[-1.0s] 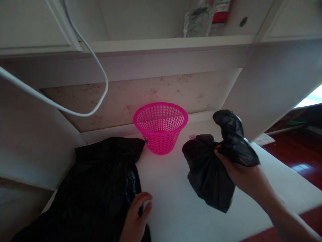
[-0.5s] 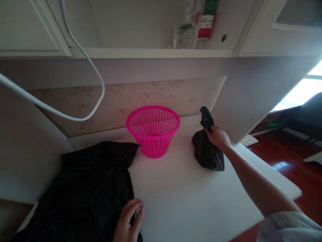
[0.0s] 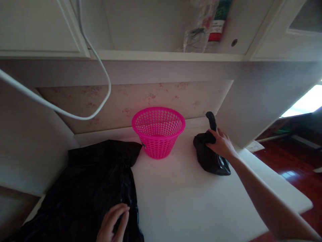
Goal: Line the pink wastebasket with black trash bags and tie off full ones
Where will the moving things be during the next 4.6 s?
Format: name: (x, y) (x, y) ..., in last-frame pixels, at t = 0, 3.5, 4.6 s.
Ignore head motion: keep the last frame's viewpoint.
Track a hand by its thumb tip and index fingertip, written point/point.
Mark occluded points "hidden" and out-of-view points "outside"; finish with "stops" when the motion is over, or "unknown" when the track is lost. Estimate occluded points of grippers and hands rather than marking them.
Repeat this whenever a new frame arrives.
tied full black trash bag: (210, 154) (218, 162) (218, 162)
empty black trash bag: (91, 192) (136, 116) (157, 135)
left hand: (124, 213)/(125, 207) (158, 140)/(157, 122) (132, 133)/(133, 131)
right hand: (208, 142)/(209, 130) (162, 108)/(165, 110) (185, 134)/(180, 133)

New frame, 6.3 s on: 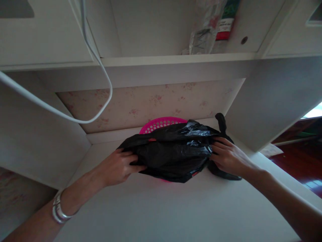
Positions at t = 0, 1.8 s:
empty black trash bag: (171, 151) (164, 176)
left hand: (133, 166)/(146, 168) (121, 138)/(125, 144)
right hand: (214, 154)/(213, 159) (179, 145)/(169, 128)

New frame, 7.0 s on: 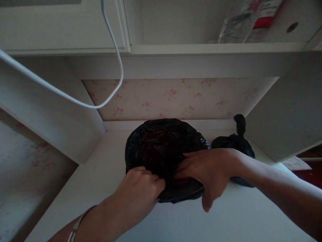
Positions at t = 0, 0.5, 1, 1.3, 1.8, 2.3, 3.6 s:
empty black trash bag: (166, 158) (165, 158) (167, 162) (169, 164) (168, 163) (168, 173) (163, 158)
left hand: (158, 190)/(158, 193) (133, 176)/(149, 165) (140, 177)/(146, 193) (136, 190)/(158, 169) (145, 184)/(144, 200) (123, 171)/(138, 184) (125, 180)/(154, 170)

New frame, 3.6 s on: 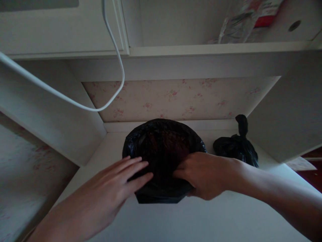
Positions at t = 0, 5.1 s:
empty black trash bag: (164, 160) (173, 169)
left hand: (126, 184)/(154, 173) (138, 172)/(126, 156)
right hand: (189, 196)/(179, 183) (205, 183)/(207, 164)

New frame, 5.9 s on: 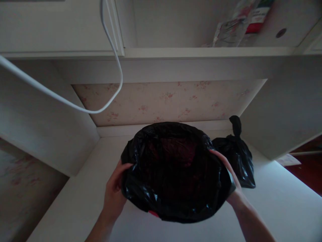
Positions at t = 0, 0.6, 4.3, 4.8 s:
empty black trash bag: (176, 173) (176, 167) (107, 154) (107, 146)
left hand: (135, 176)/(132, 167) (142, 170)/(142, 168) (129, 162)/(126, 154) (96, 150)/(96, 146)
right hand: (213, 172)/(211, 151) (211, 157)/(208, 148) (160, 229)/(156, 232) (157, 221)/(155, 224)

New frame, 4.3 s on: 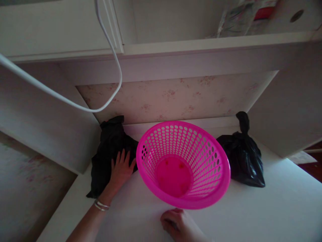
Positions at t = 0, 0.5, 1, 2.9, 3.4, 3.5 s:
empty black trash bag: (112, 153) (111, 146) hidden (102, 179) stops
left hand: (133, 161)/(130, 153) (100, 150)/(101, 145) unknown
right hand: (165, 227)/(161, 230) (162, 219)/(160, 222) (162, 214)/(161, 217) (246, 136)/(249, 136) unknown

